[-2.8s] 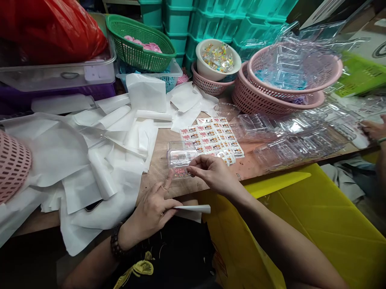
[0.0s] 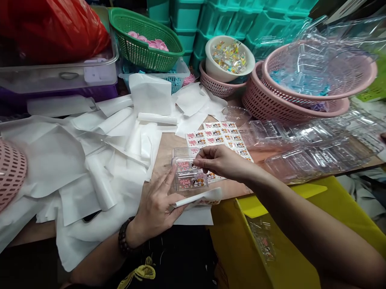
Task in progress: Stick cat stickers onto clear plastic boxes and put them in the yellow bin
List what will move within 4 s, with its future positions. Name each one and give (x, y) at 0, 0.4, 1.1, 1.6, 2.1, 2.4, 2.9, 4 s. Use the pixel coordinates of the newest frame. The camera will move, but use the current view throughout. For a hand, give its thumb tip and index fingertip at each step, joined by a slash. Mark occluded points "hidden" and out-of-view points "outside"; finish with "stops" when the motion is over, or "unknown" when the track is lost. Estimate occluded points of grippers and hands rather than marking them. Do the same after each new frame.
white sticker backing sheet: (195, 206) (195, 206) (194, 205) (196, 234) (193, 266) (189, 263) (197, 259) (194, 210)
cat sticker: hidden hidden hidden hidden (190, 219) (190, 222) hidden (188, 149)
left hand: (184, 201)/(187, 200) (183, 201)/(186, 199) (184, 197)/(188, 196) (187, 210)/(184, 203) (192, 227)/(191, 212) (194, 228)/(190, 219) (185, 218)/(180, 217) (186, 189)/(186, 188)
right hand: (186, 162)/(200, 167) (188, 160)/(201, 166) (201, 164)/(210, 155) (203, 214)/(200, 212) (213, 223)/(215, 230) (213, 224)/(214, 228) (245, 223)/(238, 223) (185, 145)/(194, 147)

